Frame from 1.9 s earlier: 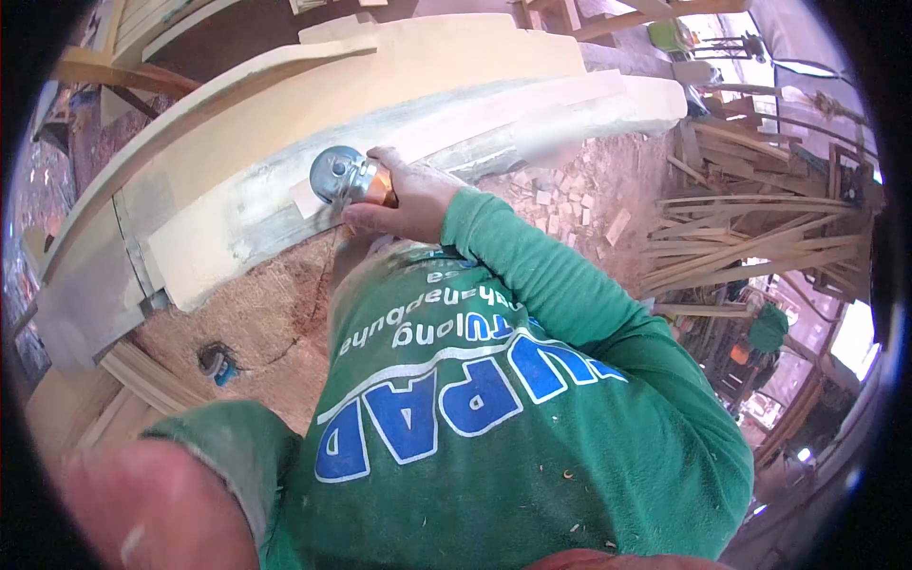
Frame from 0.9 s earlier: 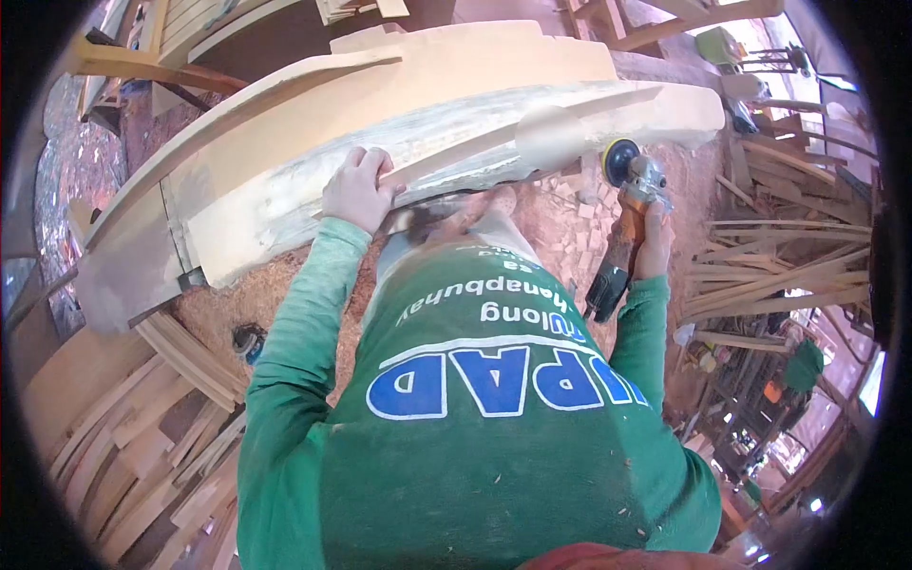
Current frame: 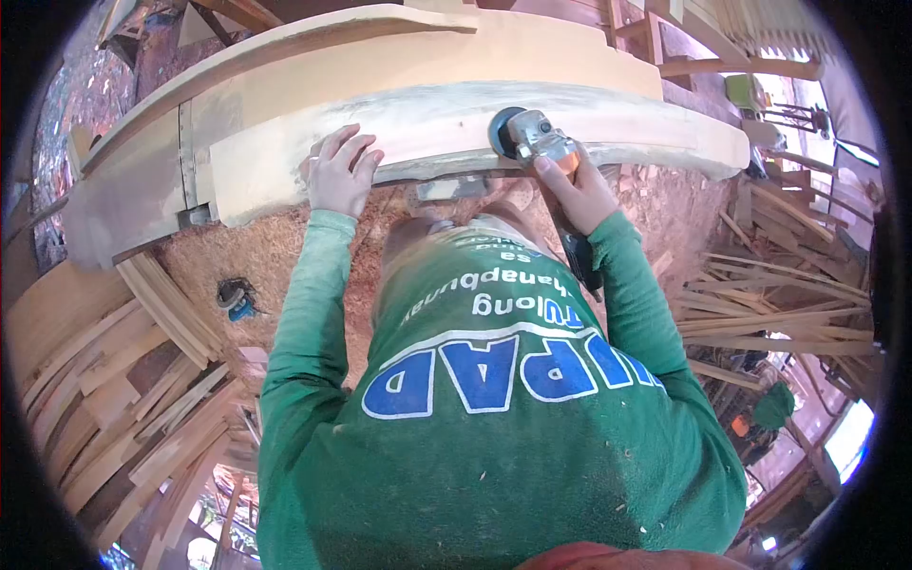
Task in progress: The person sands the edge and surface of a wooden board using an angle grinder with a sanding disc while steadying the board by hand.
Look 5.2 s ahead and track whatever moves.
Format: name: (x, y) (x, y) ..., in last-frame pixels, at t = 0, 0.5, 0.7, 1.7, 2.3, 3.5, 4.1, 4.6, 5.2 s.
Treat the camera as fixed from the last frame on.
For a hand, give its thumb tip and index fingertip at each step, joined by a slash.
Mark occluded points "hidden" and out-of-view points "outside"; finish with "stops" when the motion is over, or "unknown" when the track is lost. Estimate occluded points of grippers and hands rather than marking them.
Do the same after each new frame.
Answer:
angle grinder with sanding disc: (557, 162) (423, 167) (514, 161) (713, 229) (708, 222) (717, 219) (589, 155) (643, 149) (704, 172)
thin pale wooden slat: (477, 134) (533, 133) (581, 132) outside outside hidden hidden hidden hidden
thin wooden slat with yellow stains: hidden hidden outside outside outside (526, 126) (520, 129) (525, 129) (531, 129)
left hand: (377, 154)/(369, 142) (324, 127)/(318, 118) (412, 139)/(404, 119) (569, 99)/(545, 69) outside (354, 155)/(355, 143) (385, 146)/(338, 123) unknown
right hand: (538, 164)/(556, 140) (402, 191)/(433, 149) (492, 174)/(522, 147) (724, 218)/(720, 217) (710, 207)/(711, 210) (715, 206)/(718, 200) (570, 166)/(582, 141) (630, 144)/(640, 137) (705, 163)/(699, 153)

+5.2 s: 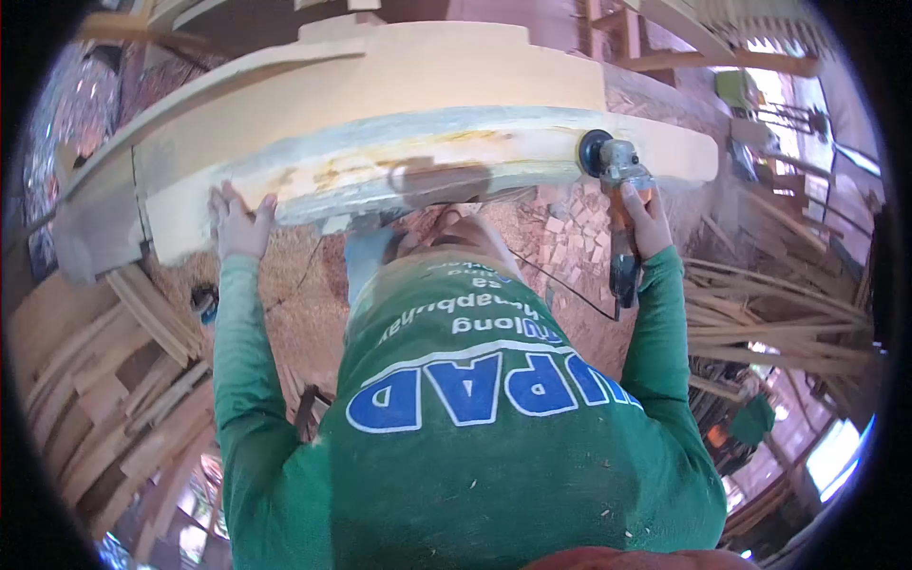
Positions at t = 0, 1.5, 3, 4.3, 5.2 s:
angle grinder with sanding disc: (627, 197) (258, 218) (625, 199) (296, 202) (346, 192)
thin wooden slat with yellow stains: (413, 158) (282, 193) (467, 149) (375, 163) (375, 163)
left hand: (271, 198)/(222, 183) (190, 212)/(178, 195) (331, 154)/(312, 150) (192, 213)/(182, 197) (228, 207)/(199, 182)
right hand: (625, 186)/(625, 171) (229, 246)/(270, 183) (619, 181)/(623, 176) (265, 224)/(305, 164) (312, 206)/(359, 157)

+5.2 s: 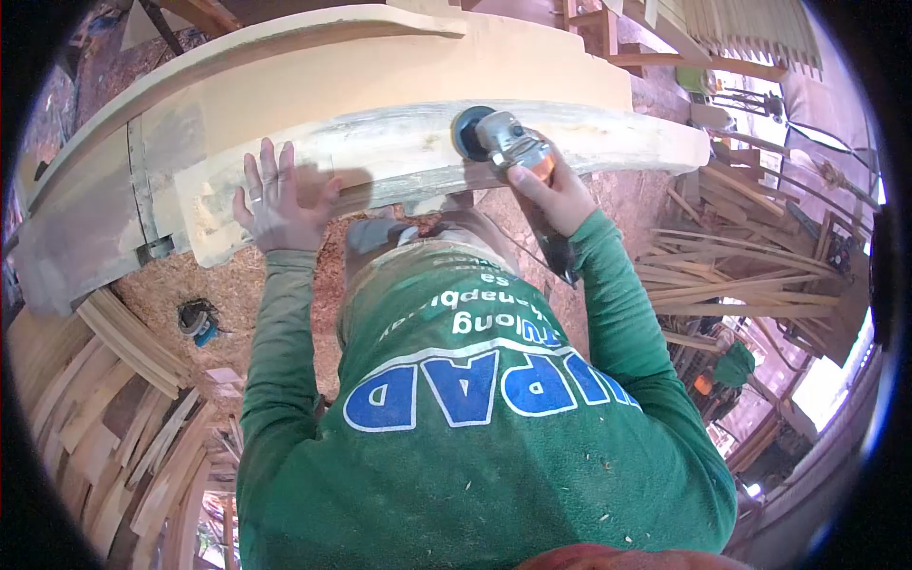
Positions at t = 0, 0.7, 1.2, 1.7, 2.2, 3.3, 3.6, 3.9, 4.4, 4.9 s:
angle grinder with sanding disc: (532, 165) (540, 163) (477, 175) (645, 170) (680, 178) (478, 174) (388, 190) (452, 185) (633, 183) (680, 179)
thin wooden slat with yellow stains: (449, 142) (449, 142) (449, 142) (525, 137) (544, 134) (465, 136) (465, 136) (465, 136) (532, 137) (562, 138)
left hand: (333, 178)/(290, 143) (301, 178)/(281, 156) (333, 152)/(326, 144) (523, 129)/(509, 92) (522, 120)/(505, 94) (253, 200)/(238, 178) (246, 215)/(239, 197) (290, 181)/(288, 172) (468, 126)/(452, 114) (465, 116)/(452, 113)
right hand: (511, 175)/(525, 134) (521, 167)/(533, 135) (458, 197)/(487, 137) (641, 161)/(640, 157) (680, 169)/(671, 161) (456, 193)/(472, 136) (364, 230)/(383, 161) (433, 219)/(450, 153) (626, 179)/(630, 166) (682, 170)/(674, 163)

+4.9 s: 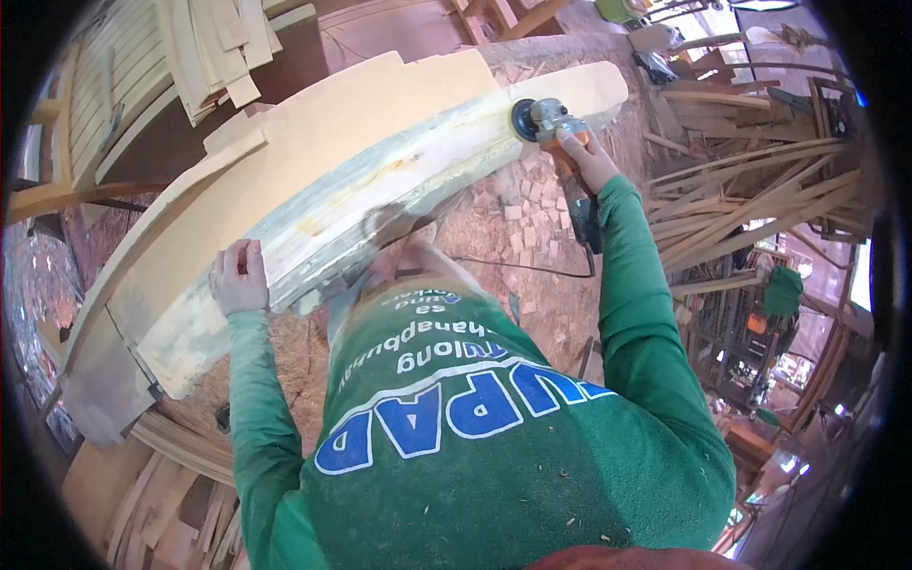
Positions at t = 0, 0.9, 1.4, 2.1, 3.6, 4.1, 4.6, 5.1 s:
angle grinder with sanding disc: (570, 144) (345, 234) (239, 312) (288, 276) (462, 182) (553, 138) (525, 158) (453, 201)
thin wooden slat with yellow stains: (378, 191) (251, 283) (181, 347) (181, 347) (316, 227) (384, 184) (403, 179) (301, 248)
left hand: (254, 244)/(248, 245) (232, 274)/(223, 268) (165, 343)/(162, 339) (173, 326)/(171, 321) (291, 249)/(276, 238) (301, 254)/(277, 236) (310, 260)/(281, 235) (291, 281)/(279, 253)
right hand: (558, 134)/(561, 125) (316, 258)/(339, 212) (222, 345)/(239, 276) (262, 303)/(288, 242) (432, 184)/(461, 164) (536, 126)/(546, 125) (500, 158)/(519, 149) (431, 202)/(448, 181)

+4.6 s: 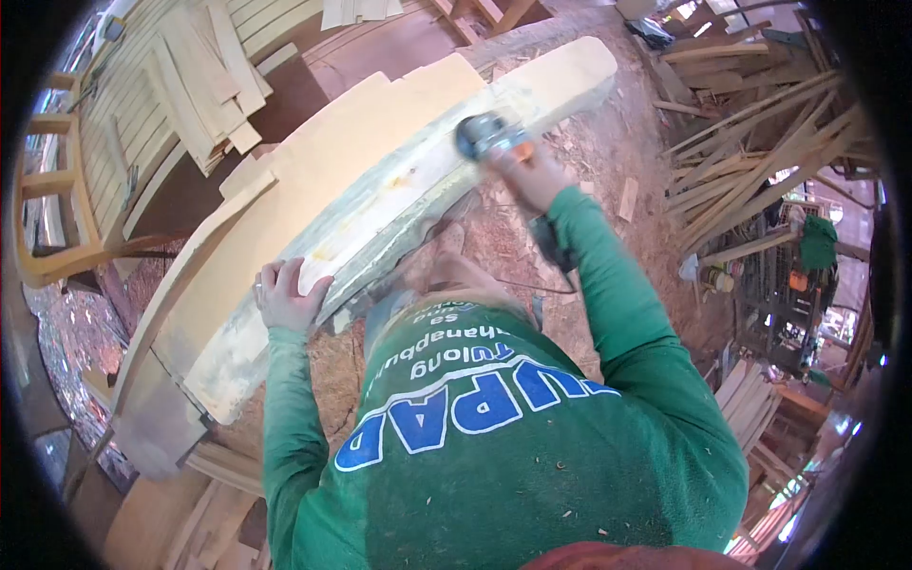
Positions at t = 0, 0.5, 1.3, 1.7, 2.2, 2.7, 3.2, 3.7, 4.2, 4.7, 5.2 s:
angle grinder with sanding disc: (516, 152) (452, 207) (254, 360) (406, 239) (555, 216) (457, 212) (312, 301) (247, 359) (336, 293) (481, 186) (545, 133)
thin wooden slat with yellow stains: (398, 195) (314, 274) (285, 299) (322, 263) (359, 225) (359, 235) (337, 240) (337, 240) (358, 238) (379, 227) (380, 213)
left hand: (330, 283)/(300, 264) (316, 304)/(301, 280) (211, 386)/(199, 381) (289, 317)/(265, 297) (315, 290)/(308, 274) (323, 279)/(313, 263) (231, 369)/(220, 360) (228, 404)/(217, 398) (278, 329)/(262, 314) (257, 284)/(234, 276) (254, 285)/(234, 278)
right hand: (488, 158)/(511, 143) (429, 213)/(445, 188) (245, 390)/(252, 330) (381, 258)/(404, 219) (555, 197)/(548, 188) (437, 218)/(443, 192) (294, 328)/(308, 270) (241, 392)/(243, 331) (317, 319)/(335, 258) (456, 199)/(481, 164) (527, 126)/(533, 117)

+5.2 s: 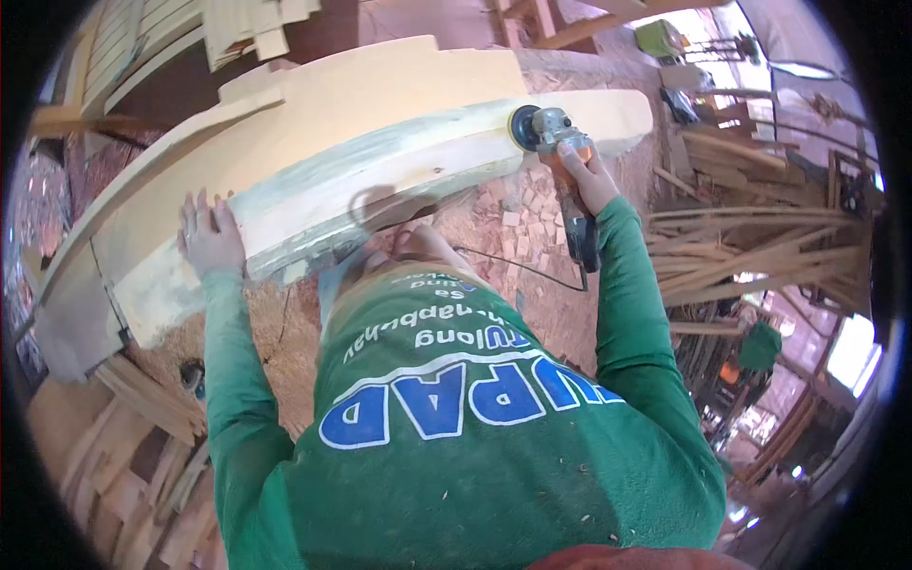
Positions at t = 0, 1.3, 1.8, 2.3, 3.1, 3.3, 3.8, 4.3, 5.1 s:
angle grinder with sanding disc: (571, 161) (192, 276) (254, 251) (442, 188) (583, 169) (559, 179) (327, 240) (211, 265) (376, 208)
thin wooden slat with yellow stains: (378, 174) (213, 263) (238, 253) (349, 192) (397, 168) (384, 173) (306, 215) (231, 252) (292, 219)
left hand: (221, 204)/(202, 190) (166, 323)/(150, 315) (191, 282)/(185, 274) (250, 208)/(232, 193) (237, 203)/(231, 198) (236, 203)/(231, 199) (229, 219)/(221, 207) (151, 309)/(138, 306) (232, 243)/(218, 230)
right hand: (561, 149)/(564, 141) (174, 314)/(200, 243) (222, 281)/(267, 216) (407, 199)/(453, 165) (572, 156)/(572, 153) (543, 171)/(551, 162) (299, 270)/(335, 200) (189, 303)/(219, 229) (339, 228)/(389, 180)

